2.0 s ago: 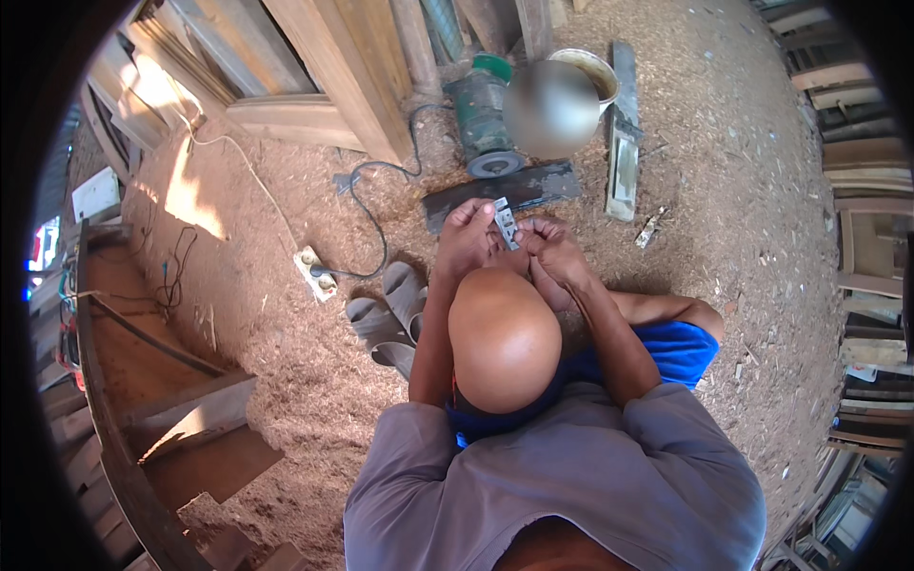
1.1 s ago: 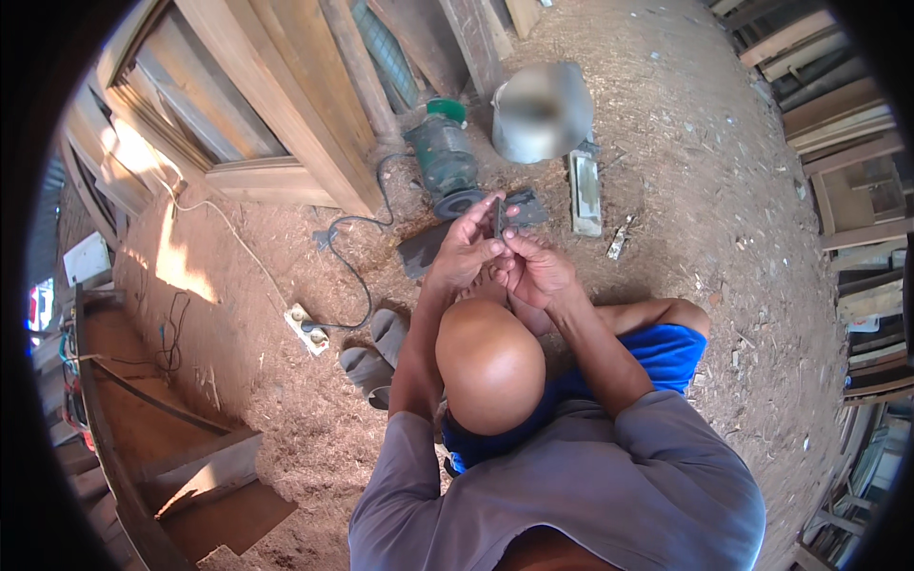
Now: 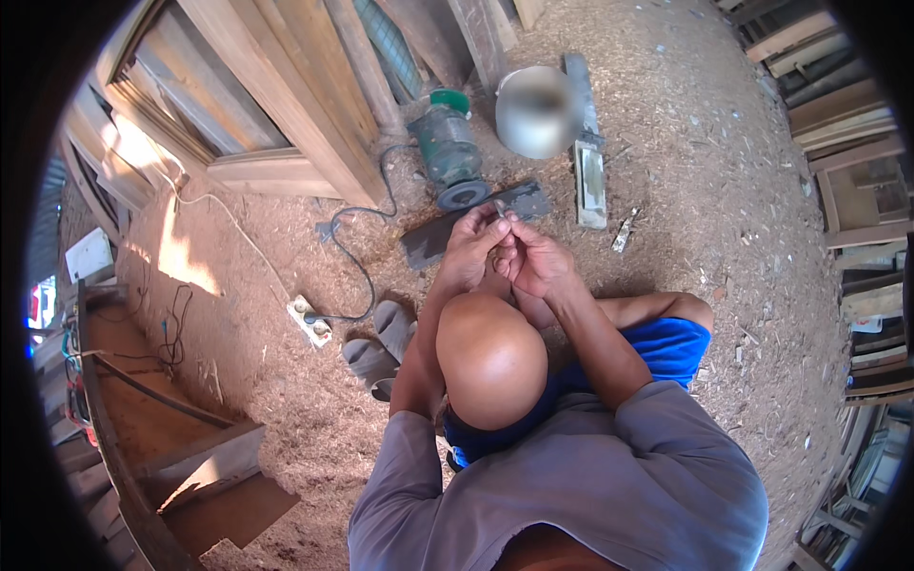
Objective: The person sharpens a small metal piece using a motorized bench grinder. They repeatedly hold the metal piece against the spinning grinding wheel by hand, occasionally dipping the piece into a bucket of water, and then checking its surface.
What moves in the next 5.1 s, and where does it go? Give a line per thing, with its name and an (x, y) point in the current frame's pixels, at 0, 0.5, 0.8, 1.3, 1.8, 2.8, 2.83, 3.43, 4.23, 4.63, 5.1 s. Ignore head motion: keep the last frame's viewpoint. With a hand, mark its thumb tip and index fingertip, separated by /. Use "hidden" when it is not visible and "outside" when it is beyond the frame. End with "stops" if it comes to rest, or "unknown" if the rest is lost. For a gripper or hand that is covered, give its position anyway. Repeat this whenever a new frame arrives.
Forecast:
small slotted metal blade: (501, 213) (498, 218) (494, 228) (484, 235) (480, 226) (478, 217) stops
left hand: (503, 219)/(504, 210) (499, 221)/(498, 211) (493, 228)/(485, 217) (472, 245)/(469, 243) (466, 232)/(463, 233) (462, 222)/(463, 223) stops
right hand: (515, 215)/(509, 224) (511, 215)/(506, 227) (503, 221)/(498, 224) (500, 235)/(497, 234) (494, 225)/(498, 225) (489, 215)/(493, 213) stops

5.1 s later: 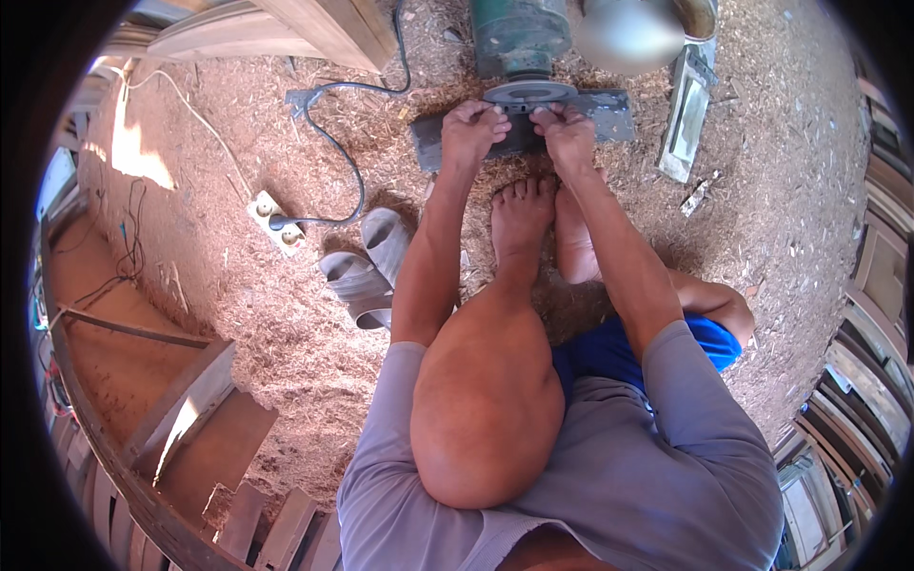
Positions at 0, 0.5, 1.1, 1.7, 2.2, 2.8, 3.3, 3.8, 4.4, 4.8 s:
small slotted metal blade: (520, 108) (526, 109) (522, 109) (503, 124) (512, 148) (521, 149) (500, 170) (499, 174) (597, 200) (659, 203)
left hand: (497, 109)/(497, 110) (504, 108)/(502, 110) (496, 109)/(498, 109) (479, 121)/(478, 120) (497, 135)/(493, 124) (516, 163)/(515, 138) (480, 159)/(511, 146) (480, 163)/(504, 156) (576, 185)/(619, 160) (648, 242)/(682, 196)
right hand: (536, 109)/(541, 109) (544, 110)/(546, 109) (537, 110)/(542, 109) (524, 129)/(523, 126) (535, 166)/(533, 156) (537, 168)/(528, 160) (524, 186)/(512, 178) (521, 190)/(510, 186) (617, 227)/(608, 213) (667, 239)/(661, 221)

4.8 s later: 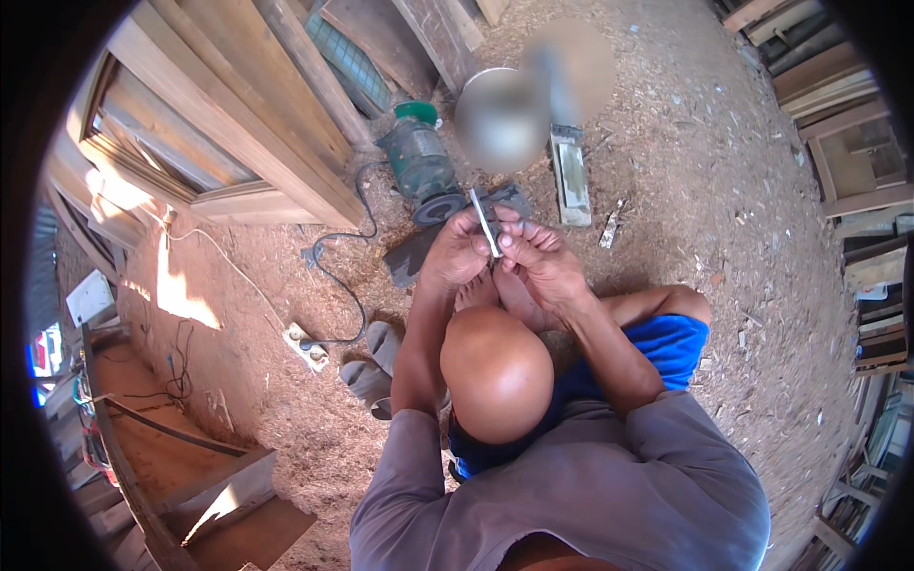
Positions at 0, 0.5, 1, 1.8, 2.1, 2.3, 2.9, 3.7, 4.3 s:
small slotted metal blade: (486, 223) (484, 231) (488, 223) (531, 202) (516, 206) (521, 201) (519, 205) (511, 199) (484, 222)
left hand: (479, 243)/(511, 214) (472, 235)/(502, 226) (473, 211)/(496, 199) (519, 239)/(519, 184) (528, 231)/(526, 180) (529, 221)/(531, 197) (530, 216)/(531, 200) (524, 212)/(524, 204) (483, 225)/(481, 220)
right hand: (504, 240)/(498, 233) (502, 247)/(498, 240) (503, 241)/(503, 233) (540, 212)/(542, 205) (533, 211)/(527, 204) (537, 207)/(527, 198) (537, 207)/(523, 200) (531, 201)/(514, 201) (496, 219)/(492, 215)

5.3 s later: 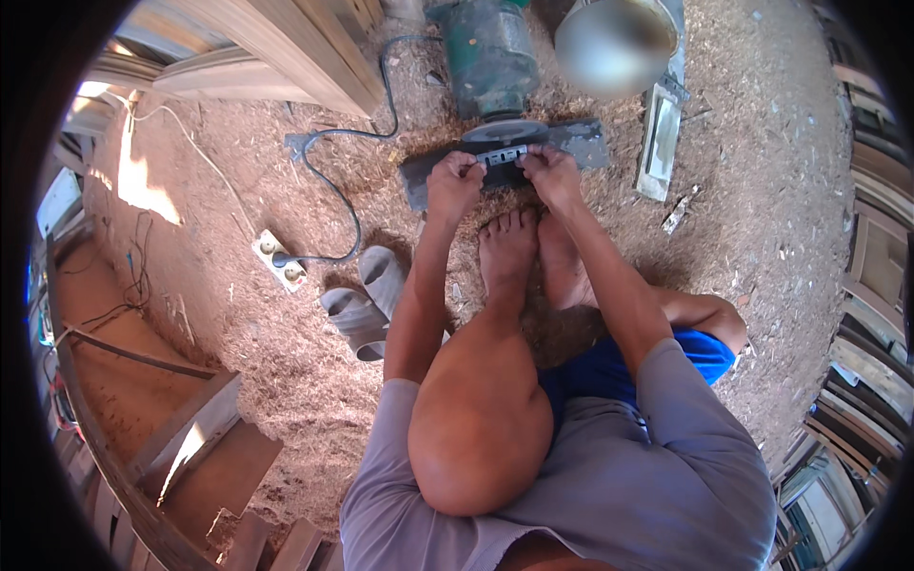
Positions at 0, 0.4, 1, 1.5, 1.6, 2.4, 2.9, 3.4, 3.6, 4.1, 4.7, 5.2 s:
left hand: (481, 167)/(475, 167) (476, 157)/(470, 157) (476, 153)/(474, 153) (480, 148)/(479, 148) (483, 148)/(482, 147) (481, 146)/(480, 146) (473, 147)/(474, 148) (466, 148)/(466, 149) (465, 148)/(463, 149) (470, 147)/(470, 148) (478, 146)/(476, 145) (486, 144)/(482, 145)

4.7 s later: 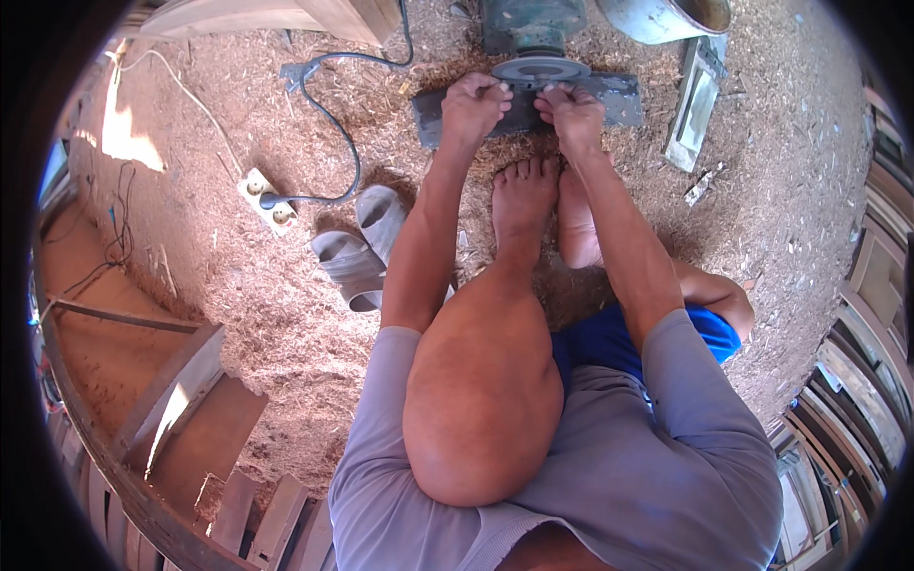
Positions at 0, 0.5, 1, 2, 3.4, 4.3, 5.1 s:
small slotted metal blade: (526, 86) (533, 86) (529, 85) (515, 87) (518, 87) (512, 104) (557, 141)
left hand: (502, 85)/(499, 85) (511, 84)/(506, 85) (504, 86)/(503, 86) (492, 87)/(491, 88) (497, 85)/(496, 86) (482, 107)/(484, 104) (550, 142)/(545, 116)
right hand: (548, 87)/(548, 88) (557, 88)/(556, 88) (551, 87)/(554, 88) (537, 86)/(537, 88) (545, 86)/(543, 86) (545, 109)/(539, 110) (562, 153)/(558, 148)

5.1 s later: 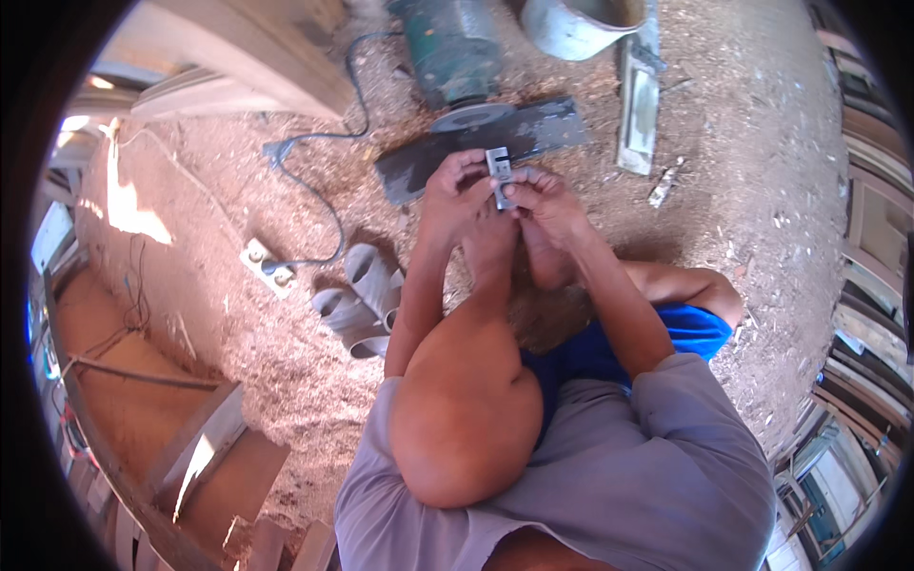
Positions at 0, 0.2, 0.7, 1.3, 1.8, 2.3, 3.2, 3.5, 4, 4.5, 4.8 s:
small slotted metal blade: (500, 178) (538, 129) outside outside (638, 140) (640, 133) (644, 94) (644, 115) (659, 81) (581, 150) (515, 194)
left hand: (494, 181)/(486, 158) (505, 210)/(504, 179) (500, 227)/(505, 201) (502, 230)/(508, 204) (526, 232)/(534, 207) (527, 227)/(536, 206) (520, 234)/(527, 211) unknown
right hand: (506, 188)/(502, 184) (543, 146)/(546, 135) (586, 3)/(588, 0) (621, 4)/(620, 2) (644, 136)/(644, 141) (642, 128)/(649, 134) (649, 84)/(656, 91) (642, 110)/(648, 116) (665, 71)/(669, 81) (593, 154)/(586, 151) (527, 197)/(520, 194)

